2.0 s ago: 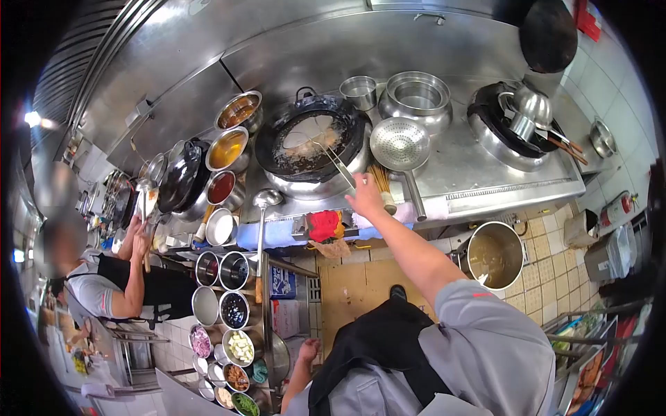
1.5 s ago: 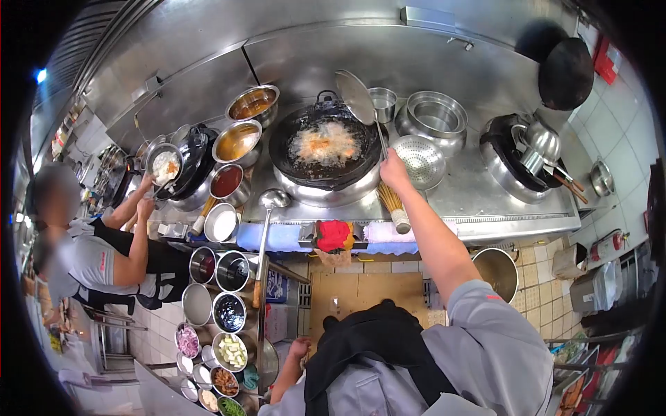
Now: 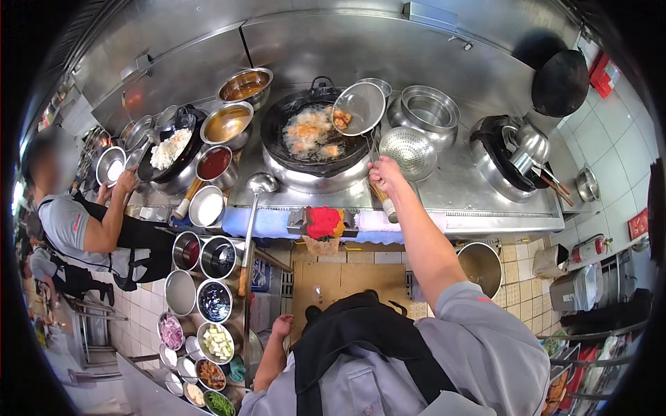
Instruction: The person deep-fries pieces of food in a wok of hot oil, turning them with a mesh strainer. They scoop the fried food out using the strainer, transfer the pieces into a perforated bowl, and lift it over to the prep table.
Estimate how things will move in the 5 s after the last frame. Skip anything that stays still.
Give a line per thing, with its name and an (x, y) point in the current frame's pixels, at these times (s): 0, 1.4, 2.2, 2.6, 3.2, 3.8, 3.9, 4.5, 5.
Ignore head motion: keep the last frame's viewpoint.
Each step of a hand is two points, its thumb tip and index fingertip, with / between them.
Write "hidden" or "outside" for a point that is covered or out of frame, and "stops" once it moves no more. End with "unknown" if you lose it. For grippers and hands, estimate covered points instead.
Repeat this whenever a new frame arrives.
wire mesh strainer: (360, 109) (374, 105) (411, 94) (303, 100) (301, 116) (312, 124) (310, 127) (307, 127) (350, 93)
small golden fried food piece: (341, 119) (350, 106) (405, 165) stops
batch of golden fried food pieces: (310, 134) (310, 134) (310, 134) (310, 134) (310, 134) (292, 138) (288, 141) (298, 150) (322, 131)
left hand: (292, 319)/(294, 317) (288, 329)/(290, 326) (287, 314)/(290, 313) (286, 326)/(287, 324) stops
right hand: (374, 165)/(376, 159) (403, 163)/(404, 157) (436, 183)/(436, 171) (354, 170)/(351, 160) (348, 185)/(347, 168) (347, 173)/(347, 169) (353, 174)/(353, 170) (384, 178)/(378, 174) (396, 158)/(395, 149)

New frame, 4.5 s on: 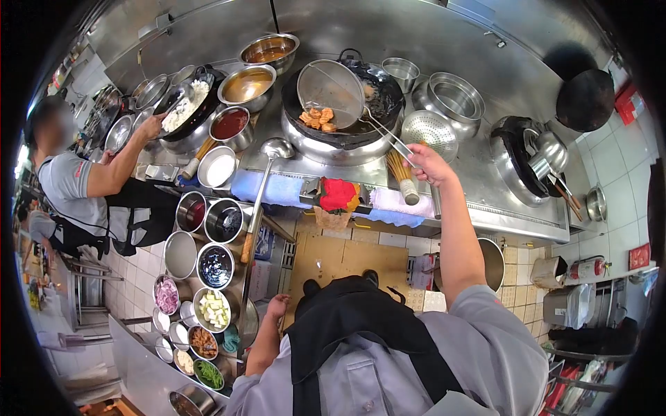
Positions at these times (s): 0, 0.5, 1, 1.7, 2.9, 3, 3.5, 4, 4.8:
wire mesh strainer: (333, 96) (382, 68) (370, 76) (381, 49) (340, 103) stops
steel ladle with wooden handle: (262, 189) (262, 189) (262, 189) (262, 189) (283, 176) (303, 163) (456, 164) (461, 165) (462, 157)
batch of golden fried food pieces: (318, 119) (345, 104) stops
left hand: (287, 299)/(289, 297) (285, 302)/(287, 300) (286, 301)/(288, 297) (285, 293)/(287, 292) (298, 249)/(293, 245) (331, 246)/(326, 238) (440, 209)/(436, 210) (432, 196)/(429, 200) (432, 195)/(432, 202)
right hand: (410, 157)/(404, 152) (425, 139)/(423, 130) (396, 132)/(394, 125) (413, 119)/(417, 110) (379, 204)/(378, 192) (371, 233)/(368, 221) (466, 220)/(471, 210) (479, 215)/(477, 211) (480, 212)/(478, 208)

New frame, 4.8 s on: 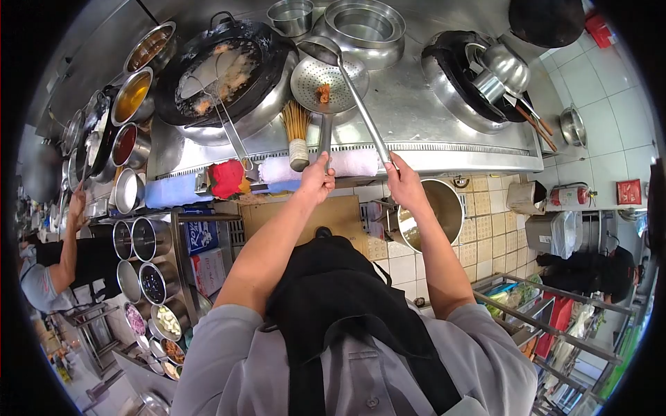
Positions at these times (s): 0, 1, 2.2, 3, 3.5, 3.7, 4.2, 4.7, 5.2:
wire mesh strainer: (211, 79) (211, 79) (196, 69) (195, 62) (205, 74) (205, 74) (205, 74) (199, 73) (199, 46)
steel ladle with wooden handle: (355, 96) (374, 121) (302, 58) (312, 52) (291, 51) (177, 141) (175, 204) (157, 203) (158, 197)
perforated steel bowl with handle: (329, 84) (341, 72) (314, 75) stops
small golden fried food piece: (324, 94) (340, 76) (278, 26) hidden hidden hidden hidden hidden hidden
left hand: (326, 154)/(329, 162) (340, 174)/(333, 167) (209, 122)/(219, 121) (206, 116)/(216, 115) (222, 155)/(232, 154) (214, 203)/(226, 199) (201, 233)/(200, 225) (173, 256)/(167, 241) (173, 257)/(171, 251)
right hand: (391, 165)/(391, 157) (386, 178)/(378, 173) (327, 107)/(312, 104) (328, 131)/(329, 123) (325, 181)/(336, 146) (252, 232)/(243, 197) (204, 248)/(197, 228) (224, 121)/(224, 97) (235, 92)/(234, 75)

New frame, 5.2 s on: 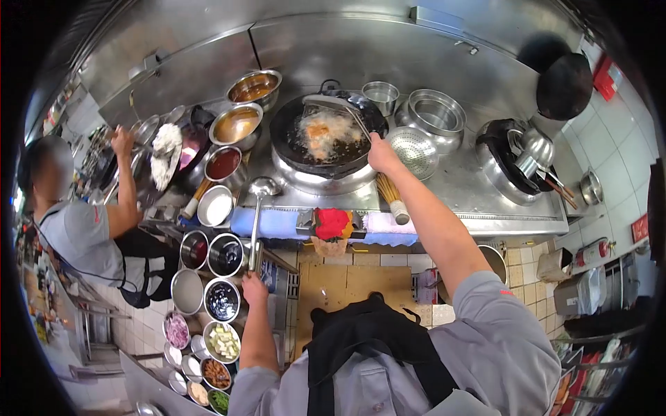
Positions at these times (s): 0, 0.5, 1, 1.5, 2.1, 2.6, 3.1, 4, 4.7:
wire mesh strainer: (331, 104) (372, 99) (352, 119) (361, 112) (368, 89) (334, 101) (335, 116) (321, 115) (319, 119)
left hand: (257, 280)/(256, 274) (292, 301)/(288, 292) (313, 335)/(314, 332) (307, 324)/(308, 321) (300, 331)/(300, 328) (300, 329)/(301, 327) (303, 334)/(303, 332) (298, 337)/(298, 333) (300, 327)/(300, 324)
right hand: (374, 150)/(374, 137) (396, 154)/(396, 147) (386, 169)/(384, 159) (404, 165)/(402, 156) (406, 149)/(404, 143) (387, 152)/(384, 144) (396, 160)/(391, 149) (381, 166)/(377, 157) (377, 164)/(370, 154)

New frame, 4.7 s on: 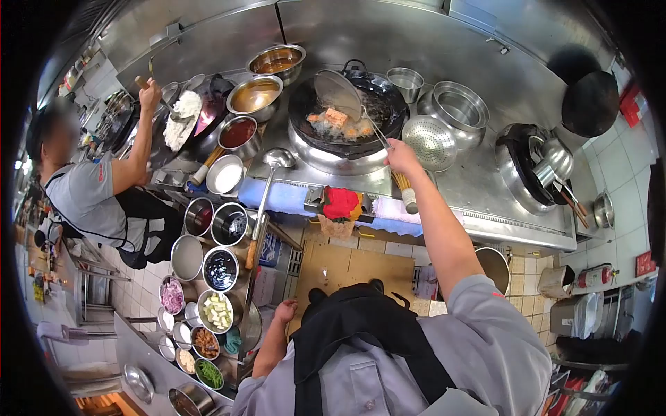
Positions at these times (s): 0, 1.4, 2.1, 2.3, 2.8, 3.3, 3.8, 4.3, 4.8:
wire mesh strainer: (339, 97) (392, 73) (394, 73) (396, 81) (442, 124) (433, 157) stops
left hand: (295, 305)/(297, 302) (355, 280)/(368, 256) (538, 390)/(569, 366) (548, 379)/(571, 355) (402, 254)/(405, 239) (337, 306)/(335, 302) (341, 297)/(341, 295) (333, 305)/(334, 302) (331, 307)/(332, 304)
right hand: (393, 148)/(388, 137) (425, 158)/(425, 147) (435, 159)/(436, 146) (447, 175)/(444, 164) (462, 217)/(468, 204) (451, 247)/(454, 240) (428, 281)/(429, 287) (421, 271)/(421, 275) (424, 275)/(424, 279)

